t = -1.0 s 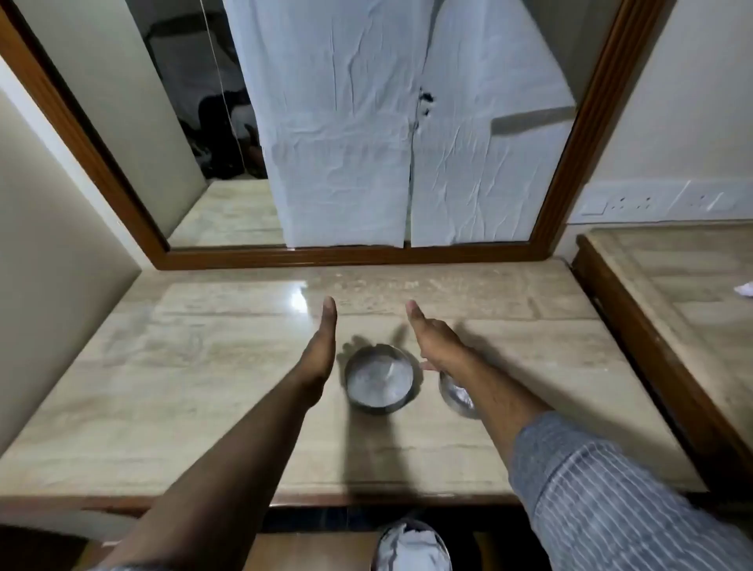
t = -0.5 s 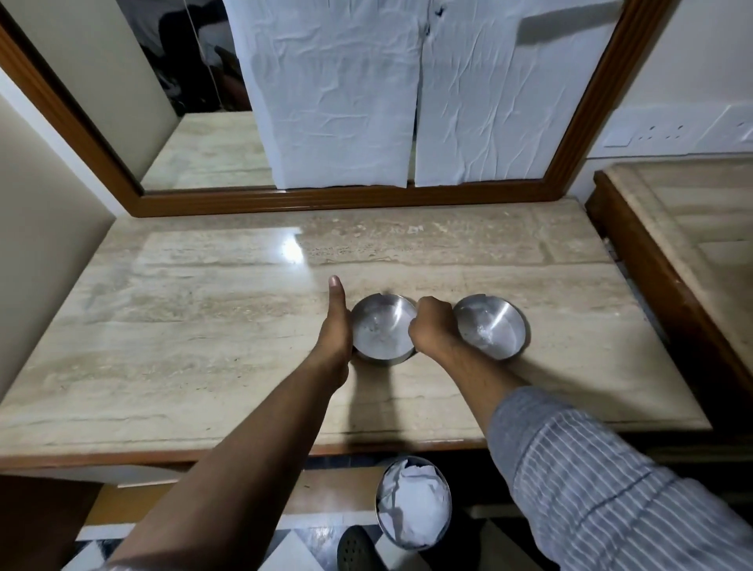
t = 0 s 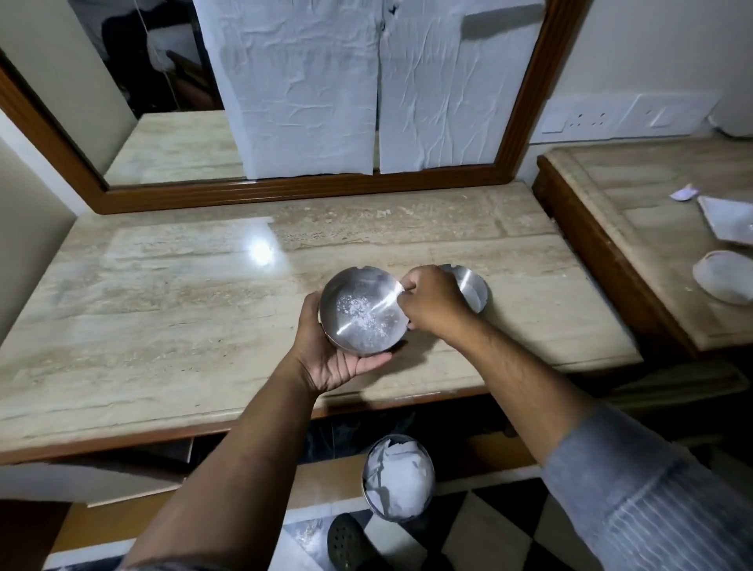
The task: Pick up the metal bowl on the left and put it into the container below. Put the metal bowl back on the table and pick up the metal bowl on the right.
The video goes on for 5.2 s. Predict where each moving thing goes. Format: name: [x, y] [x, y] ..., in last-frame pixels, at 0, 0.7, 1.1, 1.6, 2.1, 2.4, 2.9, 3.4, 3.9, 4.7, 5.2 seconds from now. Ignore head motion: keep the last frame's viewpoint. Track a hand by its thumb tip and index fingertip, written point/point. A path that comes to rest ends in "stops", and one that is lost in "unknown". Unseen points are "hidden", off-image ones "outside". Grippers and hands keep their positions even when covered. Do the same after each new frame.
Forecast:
round steel bowl: [364, 310] [456, 522] [433, 482] [416, 480] [411, 483] [414, 478] [420, 514] outside [397, 515] [399, 315] [410, 303]
round steel bowl: [467, 290] [467, 290] [467, 290] [467, 290] [467, 290] [467, 290] [467, 290] [467, 290] [467, 290] [467, 290] [448, 301]
left hand: [338, 290]/[391, 311] [439, 469]/[458, 497] [447, 510]/[409, 437] [420, 508]/[405, 446] [418, 515]/[404, 455] [426, 482]/[413, 465] [392, 506]/[397, 505] [377, 565]/[383, 562] [345, 437]/[350, 430] [354, 324]/[355, 325] [405, 299]/[409, 303]
right hand: [408, 298]/[411, 307] [518, 437]/[490, 432] [456, 492]/[468, 433] [416, 515]/[433, 455] [422, 516]/[410, 485] [431, 491]/[422, 466] [441, 506]/[439, 508] [452, 550]/[448, 558] [439, 429]/[427, 415] [409, 327]/[409, 326] [468, 279]/[476, 282]

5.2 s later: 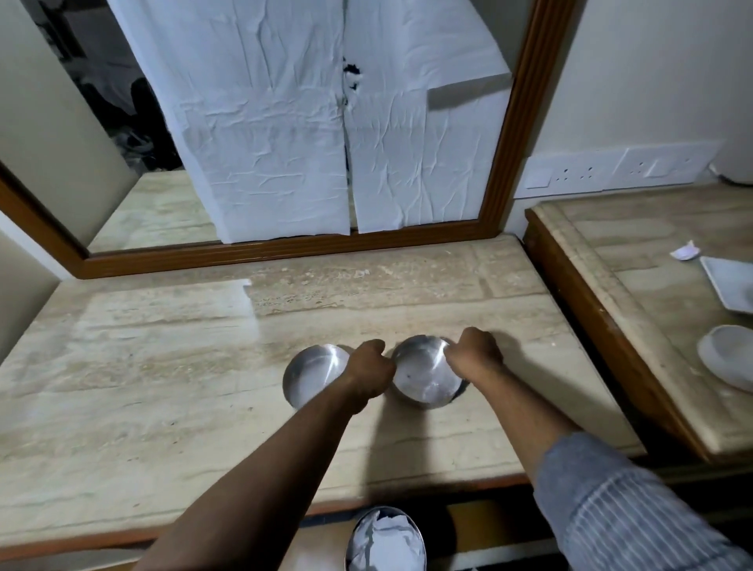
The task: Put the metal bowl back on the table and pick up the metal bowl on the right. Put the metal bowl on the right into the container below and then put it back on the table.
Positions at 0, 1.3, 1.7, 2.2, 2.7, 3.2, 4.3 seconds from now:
round steel bowl: [426, 371] [451, 486] [433, 534] [412, 539] [408, 558] [414, 560] outside
left hand: [383, 367]/[388, 370] [438, 535]/[497, 559] outside/[431, 554] outside/[400, 510] outside/[402, 517] outside/[407, 524] outside
right hand: [451, 346]/[461, 348] [532, 509]/[535, 532] [473, 569]/[466, 536] outside/[412, 538] outside/[407, 550] outside/[415, 555] outside

